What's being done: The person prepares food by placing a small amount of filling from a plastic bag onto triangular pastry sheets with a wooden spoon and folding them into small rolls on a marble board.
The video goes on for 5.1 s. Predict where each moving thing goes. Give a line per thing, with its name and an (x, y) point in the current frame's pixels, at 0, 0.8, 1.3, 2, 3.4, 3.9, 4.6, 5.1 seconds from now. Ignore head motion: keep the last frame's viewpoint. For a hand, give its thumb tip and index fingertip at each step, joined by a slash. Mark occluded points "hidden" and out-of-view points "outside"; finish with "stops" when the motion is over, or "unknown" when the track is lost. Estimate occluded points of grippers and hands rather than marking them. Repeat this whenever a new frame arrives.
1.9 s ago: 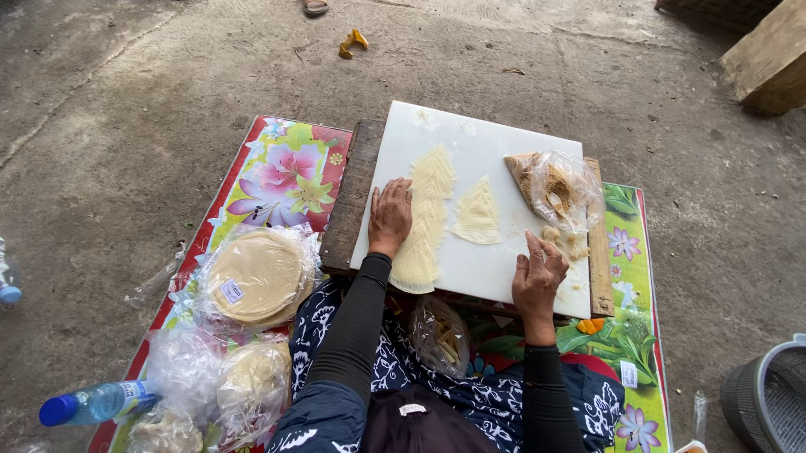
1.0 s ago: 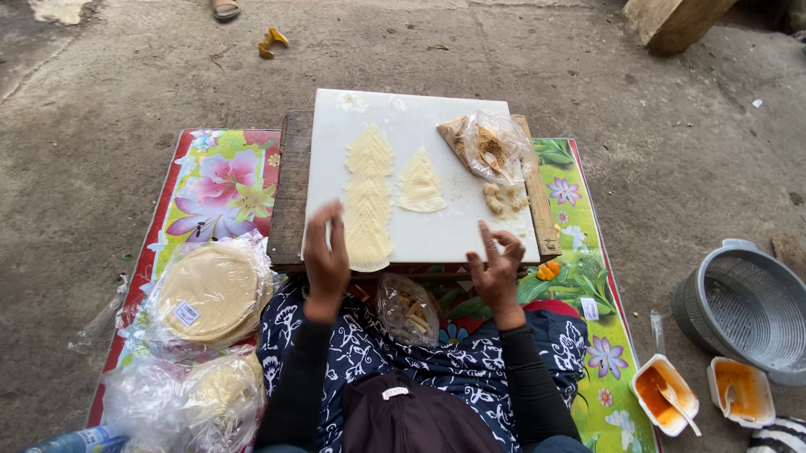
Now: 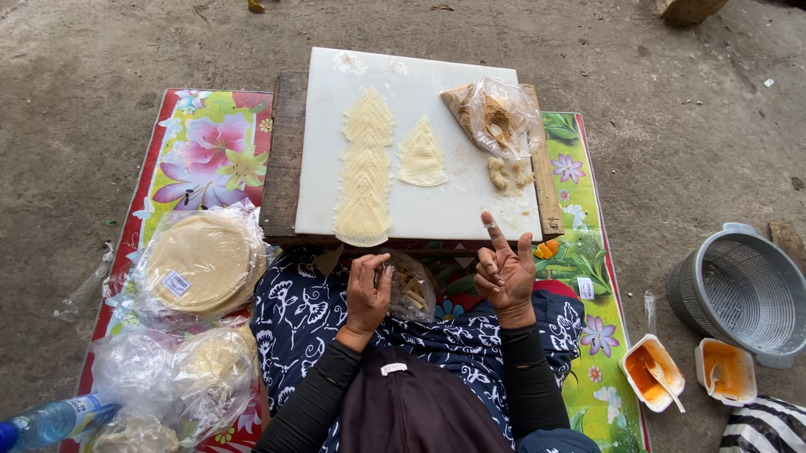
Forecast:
left hand: (388, 269)/(385, 255) (379, 268)/(376, 257) (381, 269)/(379, 258) (380, 268)/(373, 258) (335, 239)/(349, 251) (341, 236)/(345, 245) (369, 239)/(365, 240) (418, 197)/(412, 176)
right hand: (533, 233)/(485, 214) (584, 234)/(539, 207) (567, 234)/(522, 221) (512, 250)/(542, 219) (517, 209)/(526, 188) (465, 171)/(470, 150) (413, 173)/(410, 156) (444, 157)/(450, 148)

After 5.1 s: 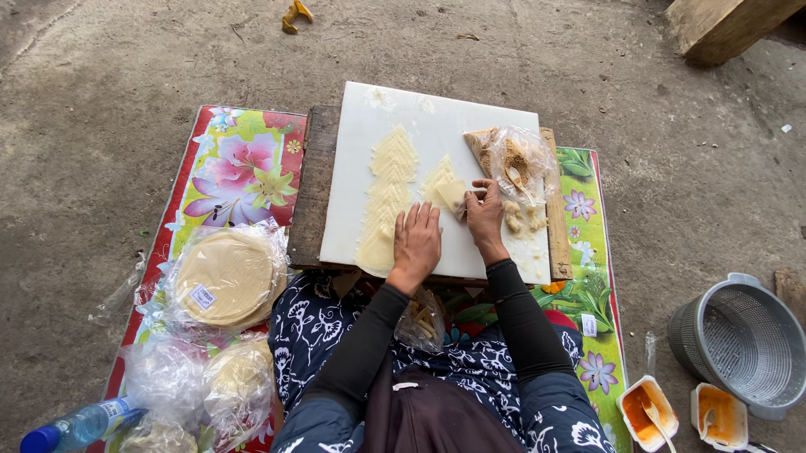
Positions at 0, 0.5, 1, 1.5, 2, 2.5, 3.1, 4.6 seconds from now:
small wooden spoon: (519, 182) (519, 182) (519, 182) (519, 191) (528, 181) (525, 184) (528, 187) (467, 259)
triangular pastry sheet: (453, 196) (498, 195) (446, 243) (446, 250) stops
left hand: (439, 230)/(435, 209) (435, 214)/(434, 200) (435, 251)/(428, 241) (434, 255)/(427, 246) (432, 258)/(426, 247) stops
right hand: (468, 192)/(475, 183) (503, 193)/(511, 187) (447, 267)/(444, 253) (528, 202)/(539, 191) (539, 188)/(545, 188) (537, 191)/(540, 191) (542, 192)/(543, 195) (485, 264)/(484, 261)

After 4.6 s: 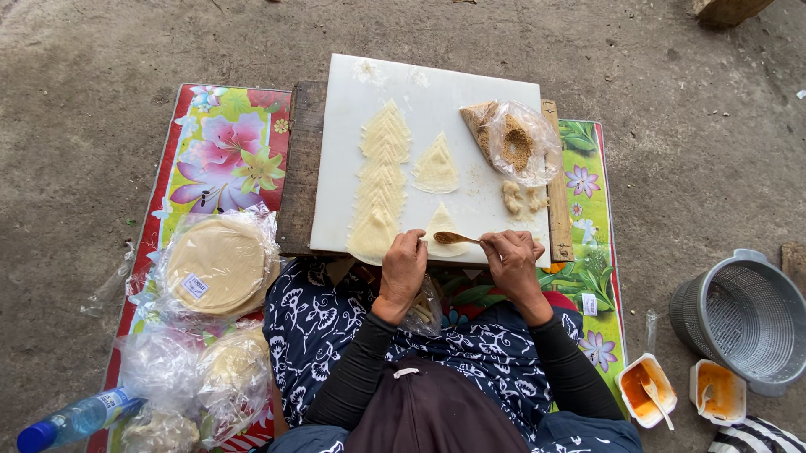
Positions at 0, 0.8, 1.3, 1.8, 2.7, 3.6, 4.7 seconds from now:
small wooden spoon: (463, 239) (484, 225) (524, 156) (517, 158) stops
left hand: (424, 243)/(422, 231) (423, 241)/(421, 231) (425, 242)/(424, 231) (429, 246)/(428, 233) (434, 245)/(432, 236) (435, 255)/(434, 240) (436, 241)/(432, 229)
right hand: (482, 244)/(481, 241) (506, 235)/(503, 232) (533, 173)/(539, 163) (467, 254)/(463, 242) (445, 247)/(446, 239) (455, 258)/(446, 244) (449, 244)/(450, 239)

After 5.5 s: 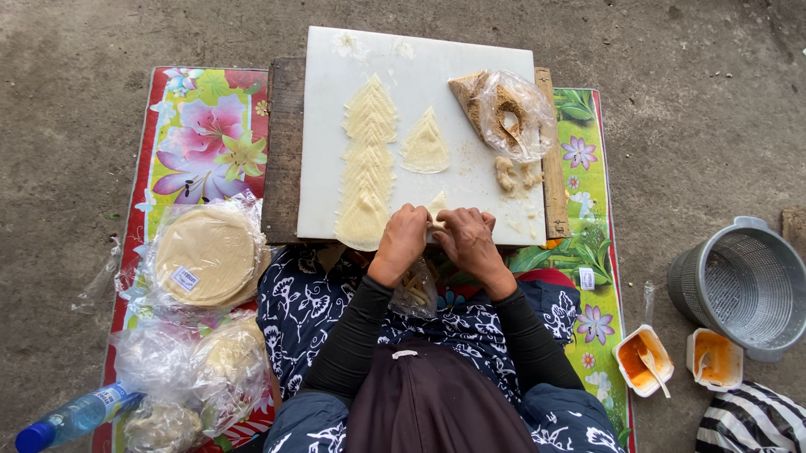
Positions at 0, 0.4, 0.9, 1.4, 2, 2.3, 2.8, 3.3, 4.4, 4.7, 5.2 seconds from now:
triangular pastry sheet: (426, 145) (426, 145) (426, 145) (426, 145) (426, 145) (426, 145) (426, 145) (426, 145) (426, 145) (427, 135) (475, 143)
left hand: (427, 221)/(425, 219) (426, 224)/(424, 220) (428, 217)/(423, 212) (426, 217)/(426, 212) (428, 214)/(427, 205) (420, 224)/(422, 218) (420, 217)/(420, 206) (414, 227)/(413, 215) (408, 163)/(399, 158) (419, 155)/(410, 155) (416, 156)/(416, 147)
right hand: (440, 231)/(439, 222) (436, 226)/(439, 220) (440, 221)/(440, 215) (441, 216)/(441, 211) (448, 216)/(444, 205) (445, 231)/(443, 217) (424, 228)/(443, 197) (443, 218)/(448, 192) (428, 208)/(432, 196) (422, 169)/(425, 156) (478, 136)/(475, 132)

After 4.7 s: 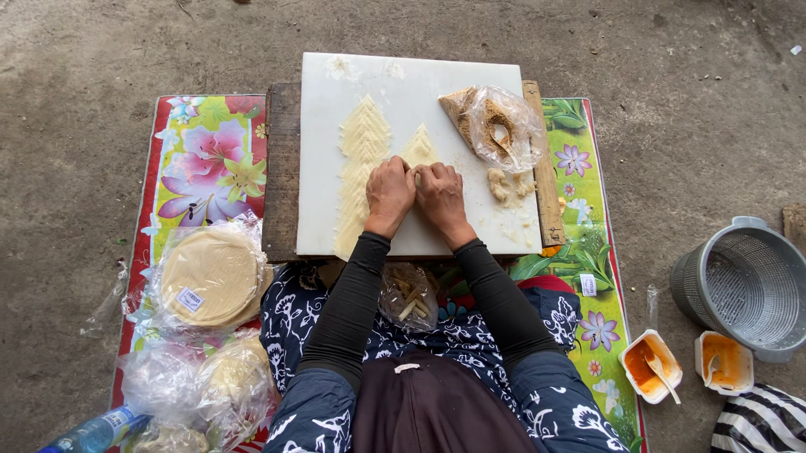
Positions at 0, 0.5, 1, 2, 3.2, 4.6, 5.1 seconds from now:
small wooden spoon: (502, 143) (502, 143) (502, 143) (507, 140) (448, 224) (500, 141) (499, 141)
triangular pastry sheet: (419, 150) (467, 155) (430, 207) (430, 220) stops
left hand: (414, 169)/(405, 170) (410, 170)/(411, 161) (413, 212)/(410, 207) (414, 221)/(408, 217) (408, 227)/(405, 222) (409, 226)/(407, 219) (420, 227)/(415, 217)
right hand: (417, 182)/(419, 170) (470, 148)/(467, 145) (422, 230)/(422, 217) (514, 157)/(521, 154) (470, 230)/(470, 227) (514, 161)/(522, 148) (450, 234)/(449, 224)

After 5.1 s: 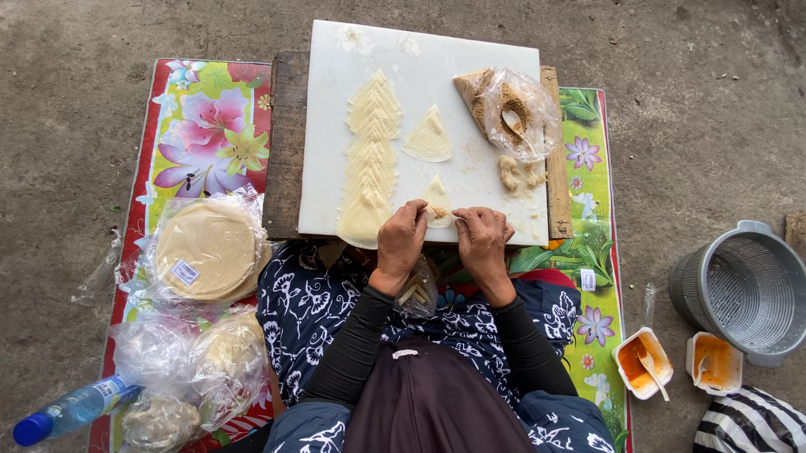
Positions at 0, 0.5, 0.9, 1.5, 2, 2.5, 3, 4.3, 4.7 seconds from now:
triangular pastry sheet: (437, 206) (435, 200) (434, 200) (433, 199) (433, 200) (436, 200) (434, 195) stops
right hand: (457, 222)/(457, 211) (439, 217)/(442, 208) (439, 223)/(438, 213) (439, 224)/(437, 213) (440, 223)/(439, 214) (443, 217)/(443, 210) (441, 210)/(441, 205) (435, 205)/(438, 200) (438, 199)/(439, 192)

